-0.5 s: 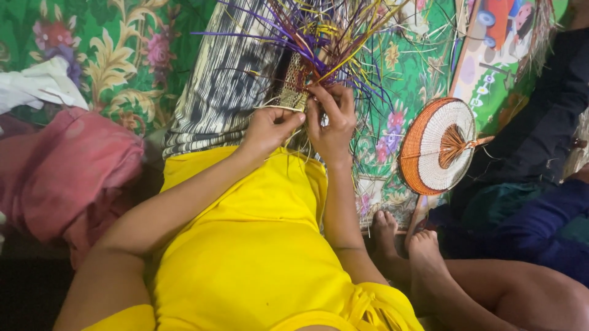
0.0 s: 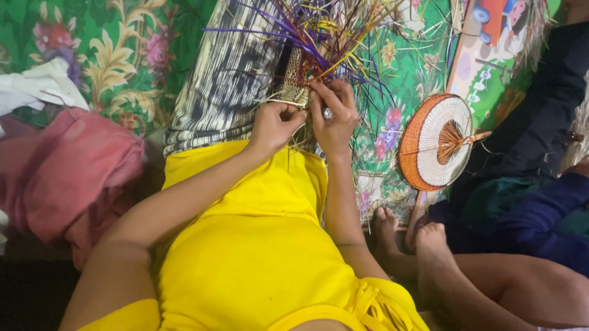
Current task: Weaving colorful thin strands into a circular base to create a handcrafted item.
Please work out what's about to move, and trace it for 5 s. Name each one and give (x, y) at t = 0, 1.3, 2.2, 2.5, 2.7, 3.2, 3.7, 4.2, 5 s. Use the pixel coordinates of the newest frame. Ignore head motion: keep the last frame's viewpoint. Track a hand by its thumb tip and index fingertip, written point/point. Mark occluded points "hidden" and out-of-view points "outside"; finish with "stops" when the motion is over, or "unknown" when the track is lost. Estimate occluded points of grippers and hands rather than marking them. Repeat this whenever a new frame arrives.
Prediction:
small woven basket with loose colorful strands: (302, 71) (306, 78) (305, 79) (309, 77) (308, 81) (305, 76) (314, 75) stops
thin yellow weaving strand: hidden hidden hidden hidden hidden (343, 120) (369, 118) (347, 159) (339, 164)
left hand: (308, 116)/(300, 121) (297, 128)/(296, 124) (297, 112)/(293, 107) (302, 111)/(295, 106) (299, 112)/(293, 107) (292, 108)/(286, 104) (313, 129)/(310, 126) (344, 180)/(341, 173) (310, 151)/(316, 160)
right hand: (316, 92)/(313, 83) (308, 122)/(305, 120) (289, 140)/(288, 133) (328, 119)/(327, 114) (371, 116)/(372, 110) (348, 127)/(351, 127) (372, 126)/(376, 119) (343, 178)/(351, 178) (326, 144)/(320, 145)

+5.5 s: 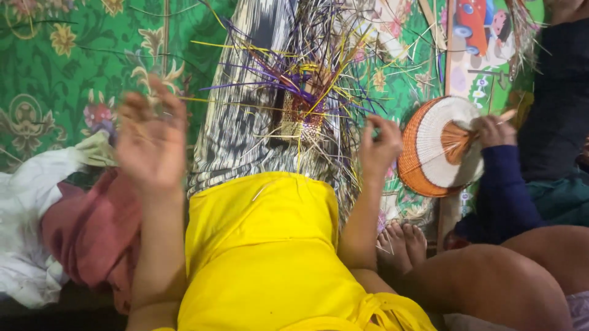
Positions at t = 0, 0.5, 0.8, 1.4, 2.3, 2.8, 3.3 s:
thin yellow weaving strand: (318, 164) (311, 150) (303, 144) (292, 93) (164, 14) (374, 119) (307, 100)
left hand: (125, 112)/(127, 110) (311, 152)/(308, 126) (303, 148)/(306, 132) (216, 49)/(219, 53) (166, 39)/(165, 23) (285, 159)/(282, 155) (314, 139)/(298, 118)
right hand: (372, 123)/(368, 119) (314, 148)/(313, 144) (309, 136)/(306, 133) (377, 139)/(373, 139) (455, 121)/(467, 123) (362, 117)/(366, 116) (312, 101)/(312, 101)

